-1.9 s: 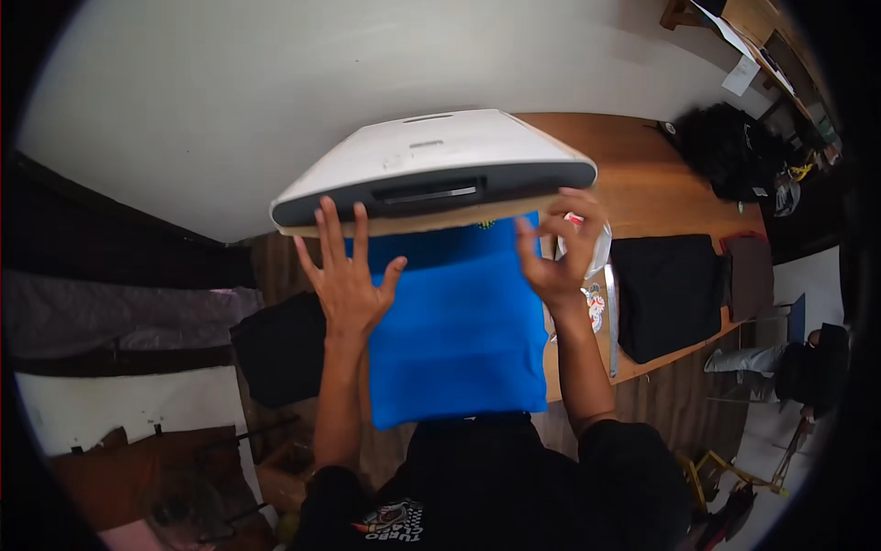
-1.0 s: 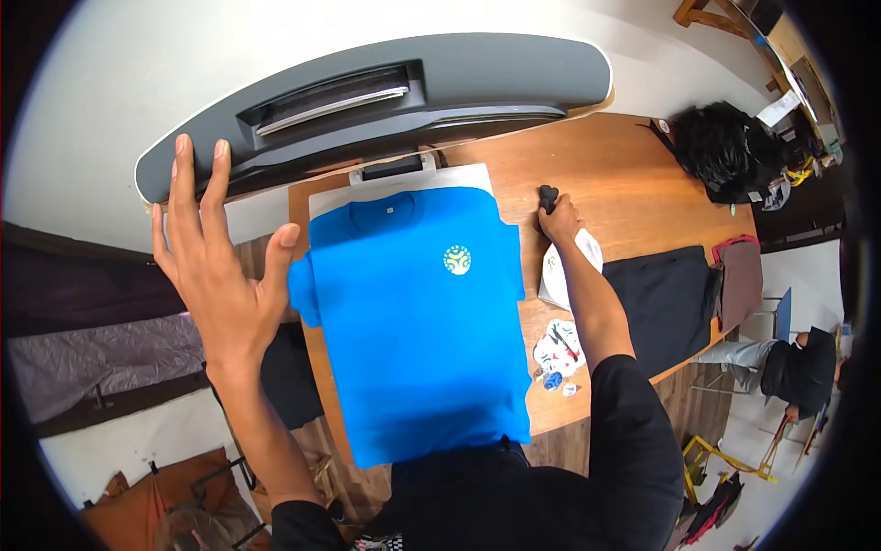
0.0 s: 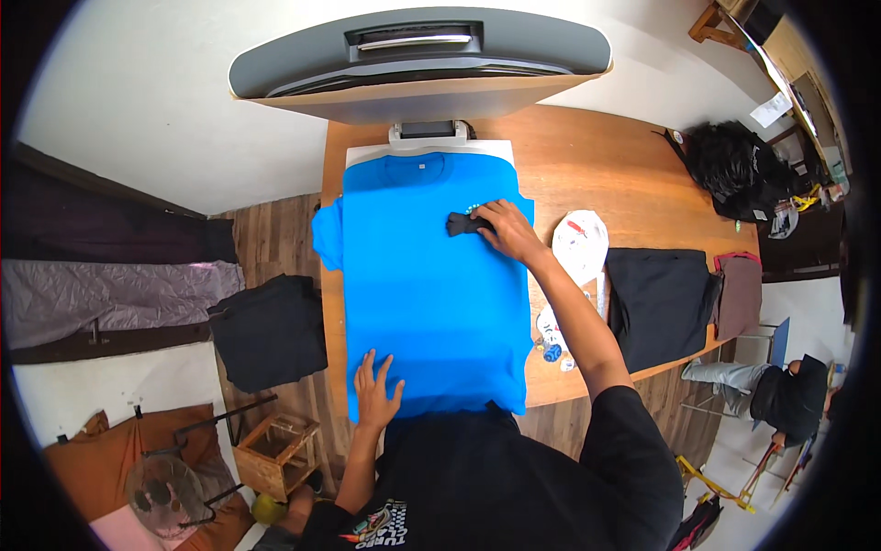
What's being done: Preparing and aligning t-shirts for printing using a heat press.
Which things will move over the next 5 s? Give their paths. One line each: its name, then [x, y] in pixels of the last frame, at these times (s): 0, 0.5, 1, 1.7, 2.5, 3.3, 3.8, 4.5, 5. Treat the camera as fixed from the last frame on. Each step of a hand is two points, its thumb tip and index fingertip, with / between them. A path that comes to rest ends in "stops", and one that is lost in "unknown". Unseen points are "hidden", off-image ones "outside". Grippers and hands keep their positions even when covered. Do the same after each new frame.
rolled black cloth: [469, 223] [469, 222] [468, 212] [469, 203] [471, 225] [477, 209] [469, 212] [487, 213] [476, 209]
right hand: [478, 229]/[470, 213] [477, 228]/[473, 223] [476, 215]/[472, 209] [477, 205]/[474, 199] [479, 226]/[475, 220] [468, 211]/[478, 204] [460, 214]/[468, 206] [480, 212]/[488, 207] [468, 211]/[478, 204]

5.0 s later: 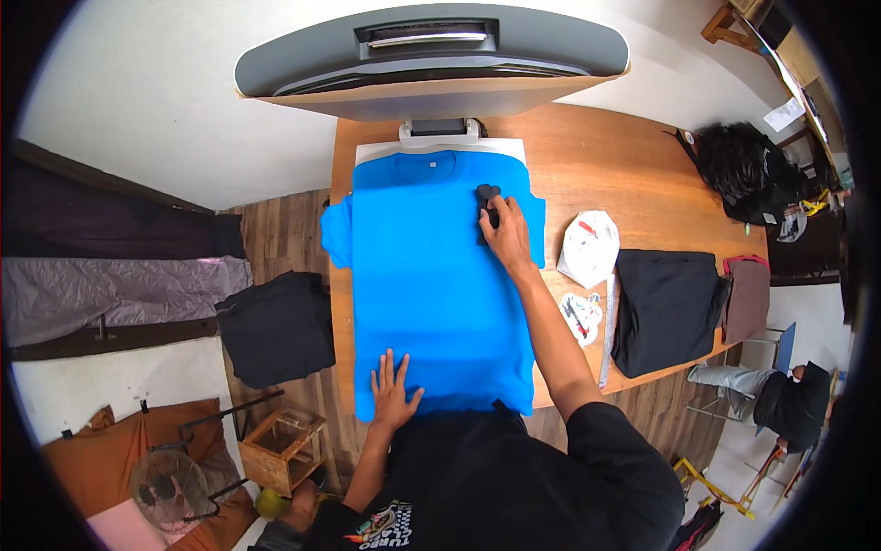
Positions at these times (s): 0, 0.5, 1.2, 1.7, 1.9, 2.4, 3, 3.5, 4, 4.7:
right hand: [480, 210]/[489, 203] [488, 215]/[490, 206] [486, 216]/[484, 209] [487, 202]/[483, 197] [486, 203]/[482, 198] [487, 216]/[484, 210] [487, 219]/[484, 214] [486, 210]/[485, 206] [488, 204]/[486, 199] [485, 226]/[483, 220]

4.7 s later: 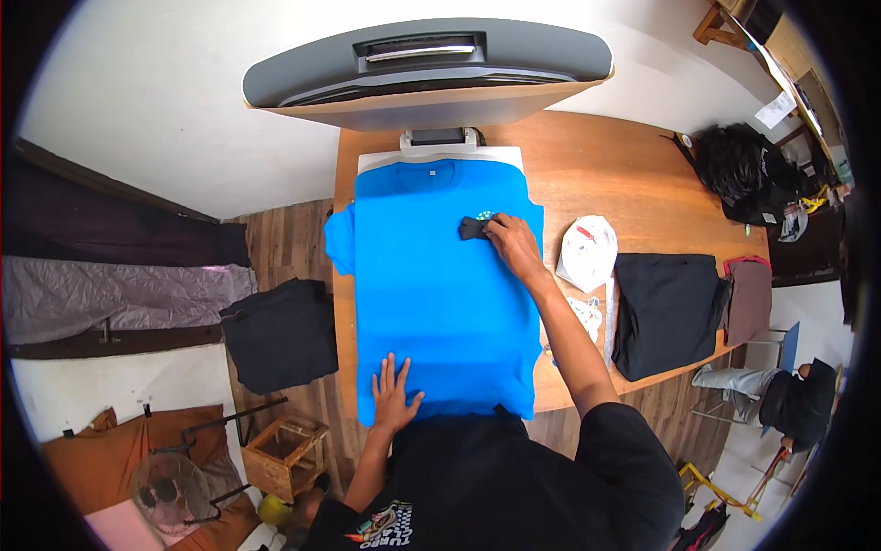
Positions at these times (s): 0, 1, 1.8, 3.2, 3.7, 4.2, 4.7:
rolled black cloth: [479, 229] [481, 238] [492, 250] [480, 229] [480, 220] [481, 208] [479, 222]
right hand: [484, 232]/[482, 226] [494, 239]/[489, 233] [505, 255]/[501, 248] [489, 230]/[485, 225] [490, 221]/[485, 215] [489, 212]/[485, 207] [490, 226]/[485, 221]

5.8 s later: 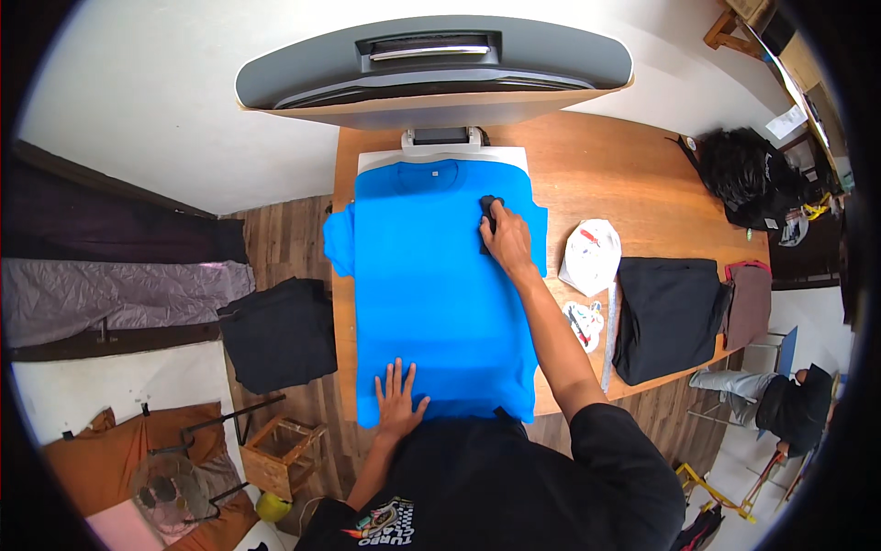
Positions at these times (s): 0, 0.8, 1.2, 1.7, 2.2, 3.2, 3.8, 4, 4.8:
right hand: [482, 215]/[491, 208] [500, 217]/[509, 213] [490, 216]/[500, 212] [476, 222]/[481, 216] [489, 232]/[487, 225] [491, 227]/[489, 221] [494, 213]/[491, 207] [495, 216]/[492, 210] [491, 231]/[489, 226]

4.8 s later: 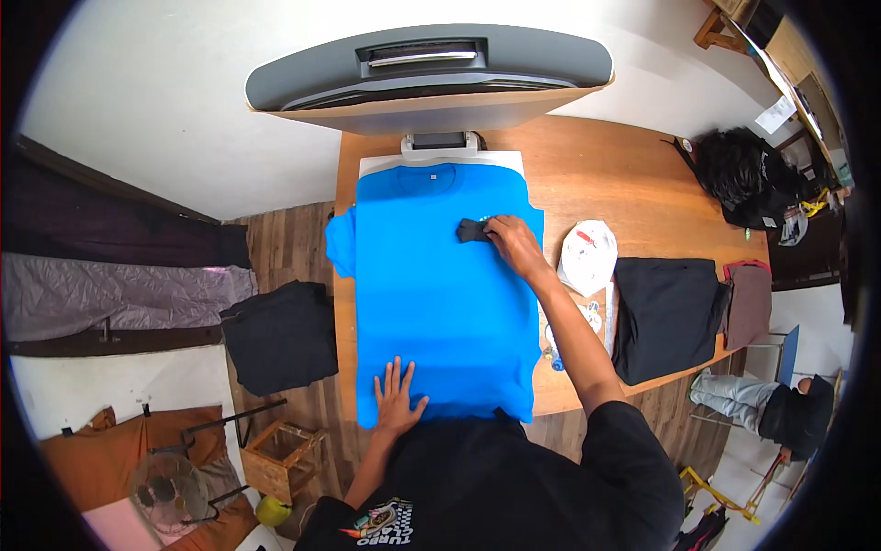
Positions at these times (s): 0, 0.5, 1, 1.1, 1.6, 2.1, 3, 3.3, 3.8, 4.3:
blue t-shirt: [447, 292] [447, 292] [447, 292] [447, 292] [447, 292] [447, 292] [446, 300] [445, 300] [446, 323] [438, 275]
rolled black cloth: [478, 230] [480, 218] [569, 205] [564, 210] stops
right hand: [488, 233]/[485, 227] [489, 219]/[487, 214] [566, 202]/[573, 193] [566, 205]/[571, 196] [556, 205]/[558, 199] [434, 312]/[427, 290] [513, 385]/[533, 367] [515, 412]/[525, 409] [550, 405]/[554, 393] [582, 274]/[574, 263]

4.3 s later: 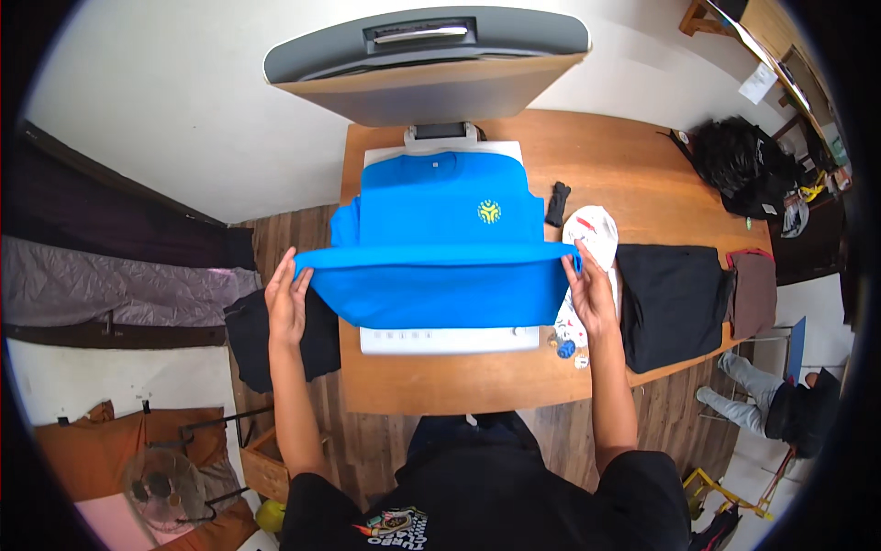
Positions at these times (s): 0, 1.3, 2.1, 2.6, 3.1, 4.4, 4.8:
blue t-shirt: [440, 255] [443, 230] [446, 231] [450, 216] [658, 302] [673, 302] [676, 301]
left hand: [288, 257]/[293, 247] [378, 191]/[369, 177] [354, 200]/[347, 181] [328, 204]/[310, 173] [564, 346]/[554, 286] [642, 337]/[639, 306] [627, 351]/[622, 321]
right hand: [582, 251]/[574, 242] [515, 192]/[518, 179] [528, 186]/[537, 196] [557, 188]/[552, 182] [745, 304]/[739, 296] [700, 314]/[705, 302] [644, 310]/[645, 297]

